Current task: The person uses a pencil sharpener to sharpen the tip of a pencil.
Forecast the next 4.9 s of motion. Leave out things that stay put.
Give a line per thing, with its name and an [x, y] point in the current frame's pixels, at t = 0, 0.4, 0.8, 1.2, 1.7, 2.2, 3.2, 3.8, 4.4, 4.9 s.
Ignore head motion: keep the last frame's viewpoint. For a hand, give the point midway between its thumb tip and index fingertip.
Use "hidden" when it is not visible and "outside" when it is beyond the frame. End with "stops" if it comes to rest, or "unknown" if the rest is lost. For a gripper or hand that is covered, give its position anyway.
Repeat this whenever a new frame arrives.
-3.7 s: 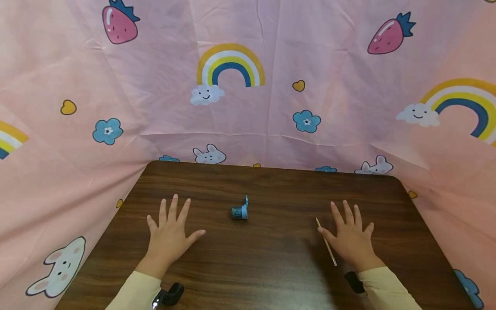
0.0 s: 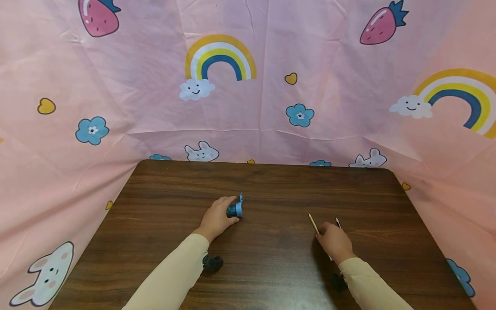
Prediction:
blue flip-lid pencil sharpener: [235, 210] [235, 210] [236, 210] [235, 211] [235, 211] [236, 211] [236, 211] [239, 212] [244, 212] [246, 215]
yellow striped pencil: [320, 235] [320, 235] [321, 234] [321, 232] [320, 228] [317, 224] [312, 218] [306, 217] [302, 214] [299, 214]
left hand: [230, 208] [231, 209] [232, 209] [231, 209] [231, 211] [232, 212] [233, 214] [235, 216] [239, 216] [240, 219]
right hand: [310, 234] [310, 233] [310, 234] [311, 232] [310, 228] [307, 225] [302, 220] [295, 218] [293, 215] [289, 214]

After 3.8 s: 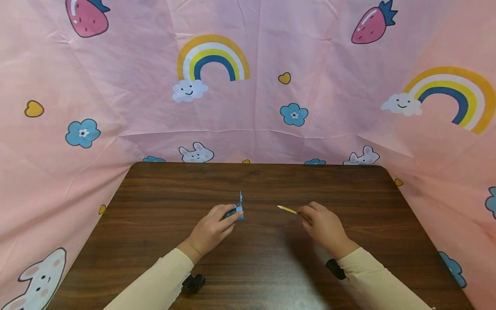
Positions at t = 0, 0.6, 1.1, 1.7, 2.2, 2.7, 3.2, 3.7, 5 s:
blue flip-lid pencil sharpener: [236, 213] [240, 213] [242, 215] [244, 217] [246, 217] [247, 218] [249, 220] [248, 218] [243, 219]
yellow striped pencil: [302, 215] [298, 213] [295, 213] [289, 213] [283, 215] [276, 216] [274, 218] [273, 216] [269, 215]
left hand: [232, 217] [235, 217] [237, 220] [240, 219] [241, 220] [241, 222] [244, 225] [244, 224] [239, 222]
right hand: [291, 217] [289, 214] [285, 213] [280, 213] [273, 215] [269, 216] [267, 218] [266, 217] [263, 217]

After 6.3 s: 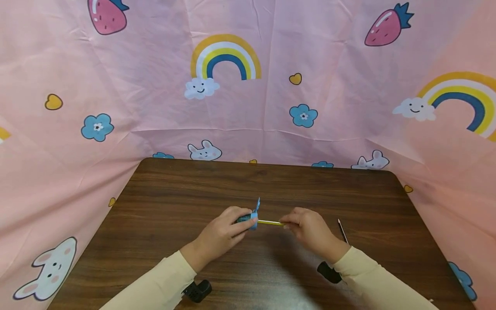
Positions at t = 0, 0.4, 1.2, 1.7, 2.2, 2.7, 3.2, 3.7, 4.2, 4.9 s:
yellow striped pencil: [276, 224] [274, 217] [275, 226] [273, 213] [275, 225] [274, 213] [274, 216] [275, 224] [272, 211] [278, 228]
left hand: [245, 226] [243, 221] [244, 226] [243, 217] [244, 226] [243, 217] [244, 218] [245, 225] [242, 216] [247, 228]
right hand: [273, 225] [272, 220] [273, 228] [273, 213] [272, 230] [272, 213] [274, 215] [271, 228] [270, 210] [274, 231]

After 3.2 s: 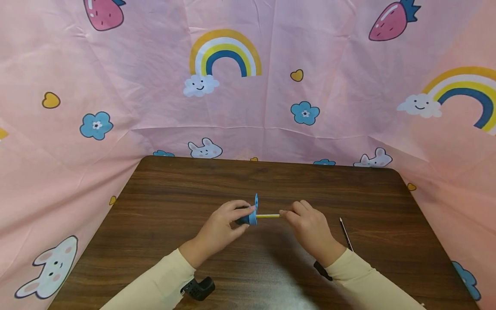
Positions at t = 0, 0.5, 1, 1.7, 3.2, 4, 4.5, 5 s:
yellow striped pencil: [275, 215] [276, 223] [273, 211] [278, 228] [277, 228] [275, 209] [275, 220] [277, 223]
left hand: [245, 218] [245, 225] [242, 216] [247, 228] [246, 230] [245, 215] [246, 222] [246, 226]
right hand: [274, 215] [272, 227] [271, 209] [274, 231] [274, 232] [272, 212] [273, 220] [272, 226]

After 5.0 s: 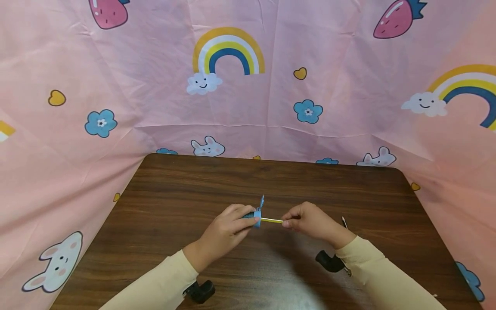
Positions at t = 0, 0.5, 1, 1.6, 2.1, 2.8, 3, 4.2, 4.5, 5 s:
yellow striped pencil: [279, 221] [277, 211] [279, 214] [281, 227] [277, 214] [280, 216] [279, 221] [278, 215] [280, 220] [281, 228]
right hand: [274, 224] [272, 210] [278, 210] [275, 231] [269, 213] [277, 211] [274, 223] [277, 213] [279, 221] [278, 232]

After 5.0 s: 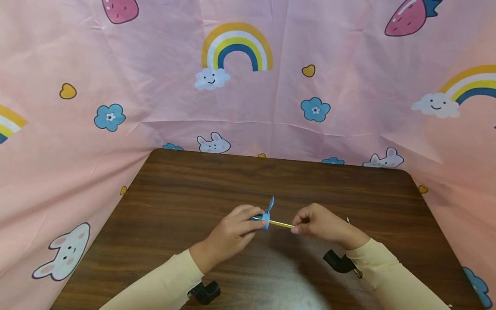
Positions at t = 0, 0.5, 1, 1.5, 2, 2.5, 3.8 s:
blue flip-lid pencil sharpener: [261, 220] [255, 212] [256, 215] [257, 222] [260, 217] [254, 215] [260, 218]
yellow striped pencil: [287, 226] [281, 212] [282, 213] [283, 226] [285, 218] [281, 213] [287, 219]
left hand: [255, 225] [251, 216] [252, 215] [252, 227] [255, 223] [251, 217] [256, 223]
right hand: [283, 230] [277, 211] [282, 210] [278, 231] [277, 218] [276, 212] [277, 219]

